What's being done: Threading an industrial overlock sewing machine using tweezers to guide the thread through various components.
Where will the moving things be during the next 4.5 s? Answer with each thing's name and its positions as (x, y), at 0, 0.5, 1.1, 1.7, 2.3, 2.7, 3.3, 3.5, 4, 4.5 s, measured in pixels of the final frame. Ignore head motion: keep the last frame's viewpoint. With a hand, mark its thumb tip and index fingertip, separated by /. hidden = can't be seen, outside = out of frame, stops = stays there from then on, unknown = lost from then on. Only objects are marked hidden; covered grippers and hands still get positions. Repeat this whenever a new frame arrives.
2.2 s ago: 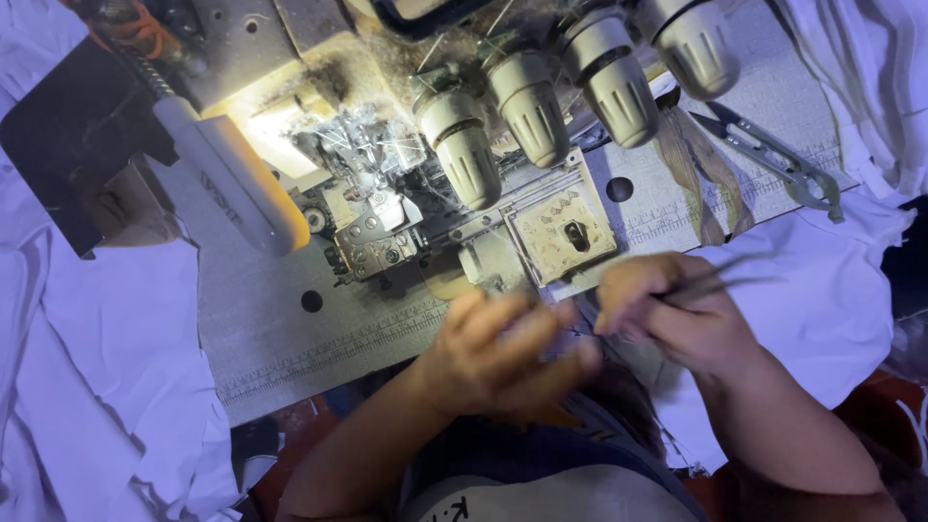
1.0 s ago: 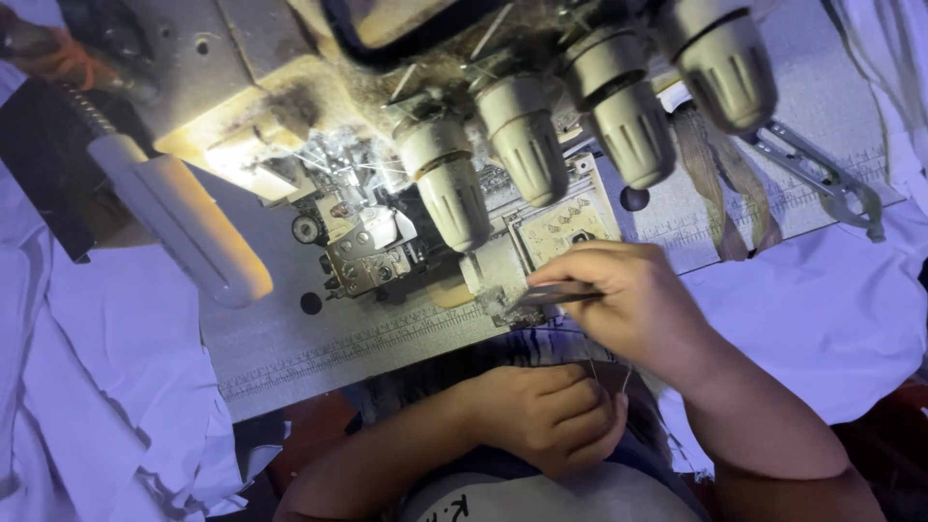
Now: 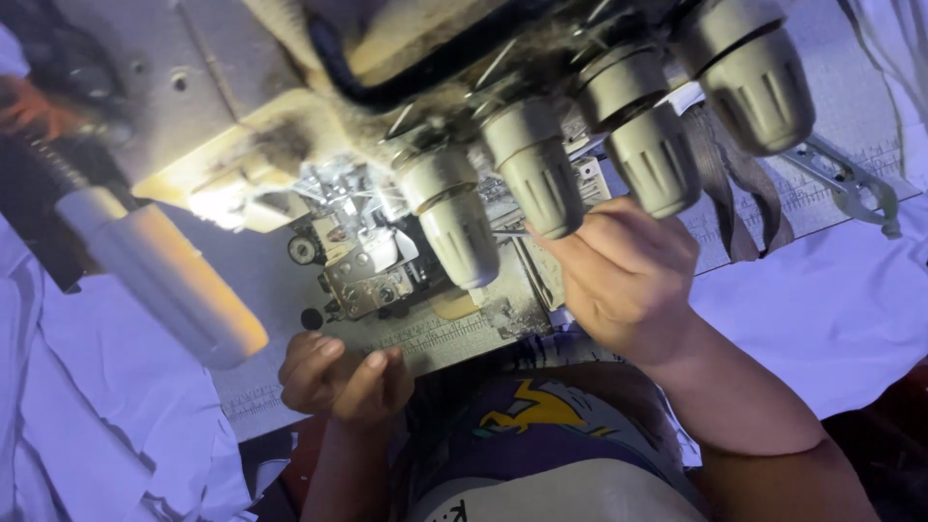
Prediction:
long metal tweezers: (577, 244) (587, 251) (507, 235) (508, 239) (602, 369) (573, 224) (621, 272) (541, 228) (634, 376) (578, 387)
white sewing thread: hidden hidden hidden hidden hidden hidden hidden (453, 304) (458, 318) (466, 335)
left hand: (387, 351)/(375, 362) (381, 343)/(369, 352) (380, 340)/(371, 350) (376, 342)/(369, 353) (518, 422)/(509, 425) (414, 450)/(448, 405) (535, 382)/(548, 355) (484, 392)/(504, 370) (505, 395)/(515, 381) (457, 436)/(465, 418)
right hand: (563, 220)/(535, 226) (546, 251)/(554, 251) (499, 245)/(497, 225) (515, 251)/(521, 260) (625, 360)/(593, 360) (594, 218)/(552, 192) (581, 256)/(577, 264) (532, 206)/(528, 197) (550, 360)/(563, 369) (489, 401)/(492, 388)

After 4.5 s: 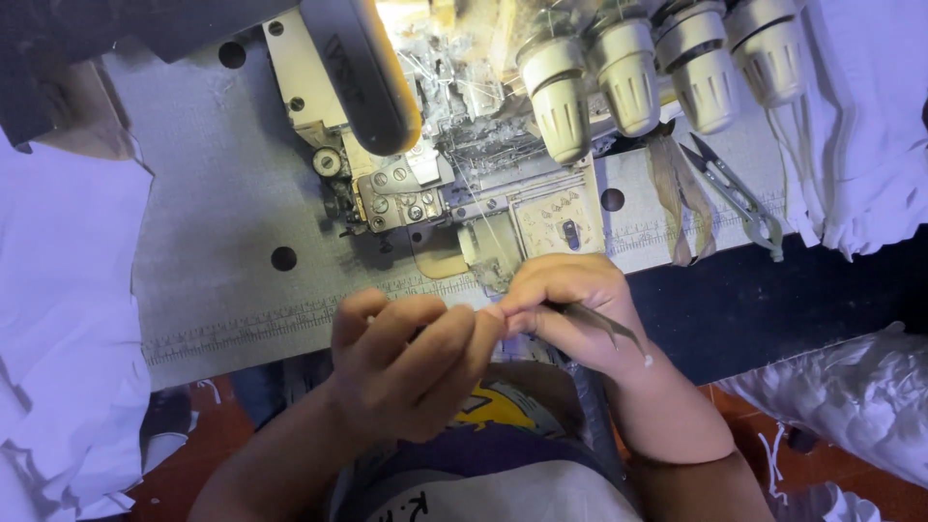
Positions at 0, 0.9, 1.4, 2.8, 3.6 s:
long metal tweezers: (583, 315) (590, 288) (591, 261) (571, 280) (501, 225)
white sewing thread: (496, 254) (495, 234) (476, 228) (484, 229) (441, 153)
left hand: (493, 328)/(491, 323) (484, 278)/(496, 265) (488, 297)/(504, 281) (377, 275)/(380, 241) (289, 166)/(273, 174)
right hand: (499, 325)/(499, 317) (506, 270)/(511, 272) (569, 255)/(553, 228) (547, 271)/(544, 263) (498, 222)/(497, 212)

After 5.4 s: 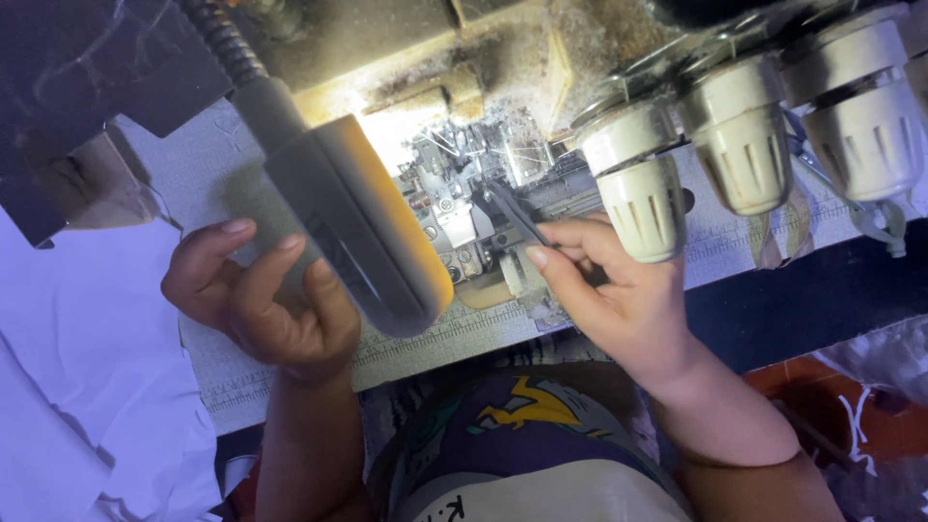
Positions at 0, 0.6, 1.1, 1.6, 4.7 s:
long metal tweezers: (539, 241) (642, 426) (600, 283) (565, 277) (783, 237)
white sewing thread: (481, 180) hidden hidden hidden (511, 326)
left hand: (302, 263)/(292, 246) (440, 390)/(487, 368) (281, 281)/(256, 268) (320, 266)/(309, 261) outside
right hand: (541, 259)/(543, 233) (745, 482)/(631, 404) (581, 291)/(626, 303) (532, 266)/(562, 282) (781, 232)/(819, 219)

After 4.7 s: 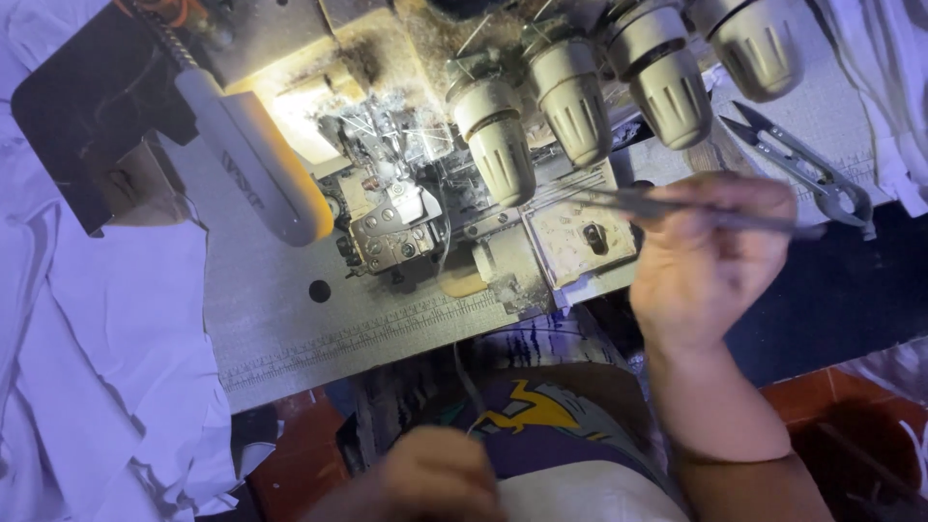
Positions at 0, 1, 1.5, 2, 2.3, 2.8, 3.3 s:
long metal tweezers: (689, 212) (681, 301) (599, 234) (570, 234) (572, 238) (581, 225) (776, 270)
white sewing thread: (448, 297) hidden hidden hidden hidden hidden (505, 205)
left hand: outside (518, 318)/(507, 251) (355, 299)/(336, 299) (351, 298)/(331, 289) (359, 295)/(329, 292) (348, 299)/(335, 290) (544, 290)/(551, 265)
right hand: (687, 207)/(717, 193) (660, 305)/(718, 302) (551, 228)/(563, 225) (537, 233)/(533, 238) (540, 238)/(530, 233) (538, 215)/(531, 213) (858, 320)/(883, 351)

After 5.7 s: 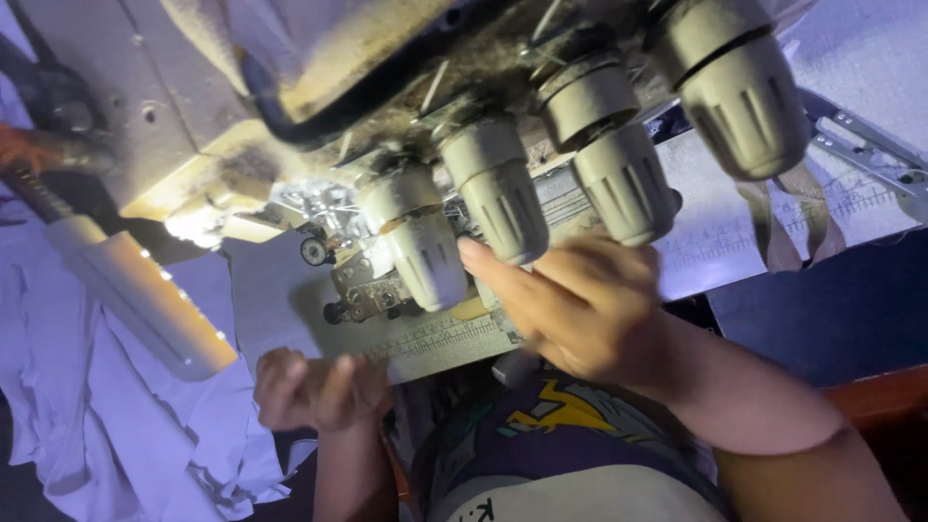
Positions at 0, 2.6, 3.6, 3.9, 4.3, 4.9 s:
long metal tweezers: hidden hidden (551, 283) (551, 268) outside (805, 369)
left hand: (347, 359)/(345, 363) (342, 321)/(326, 319) (308, 315)/(304, 338) (319, 314)/(301, 333) (326, 335)/(311, 347) (608, 355)/(590, 340)

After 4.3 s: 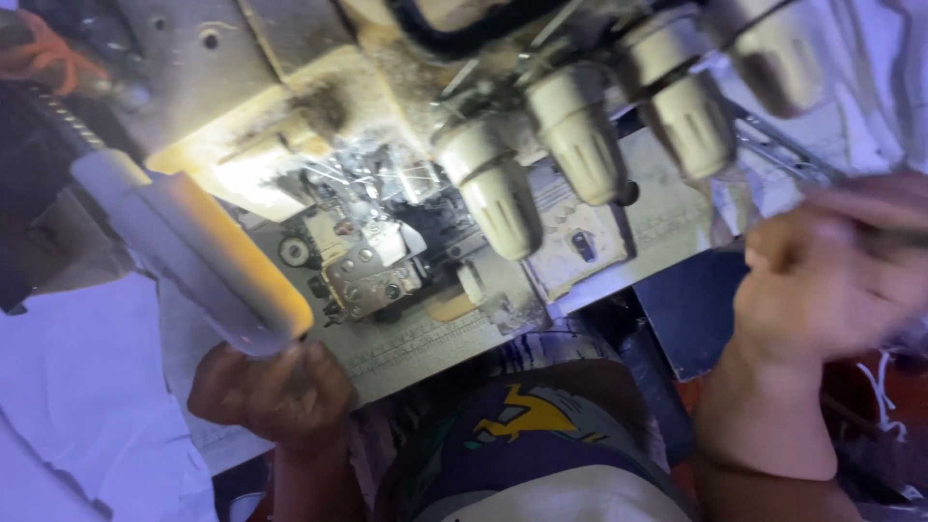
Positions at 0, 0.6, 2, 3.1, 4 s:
long metal tweezers: (856, 220) (777, 305) (701, 263) (850, 228) (556, 273)
left hand: (304, 346)/(290, 360) (621, 314)/(599, 305) (564, 252)/(568, 250) (611, 433)/(660, 395) (305, 350)/(277, 349)
right hand: (811, 237)/(767, 216) (699, 300)/(679, 306) (652, 241)/(674, 280) (851, 237)/(848, 194) (508, 261)/(540, 273)

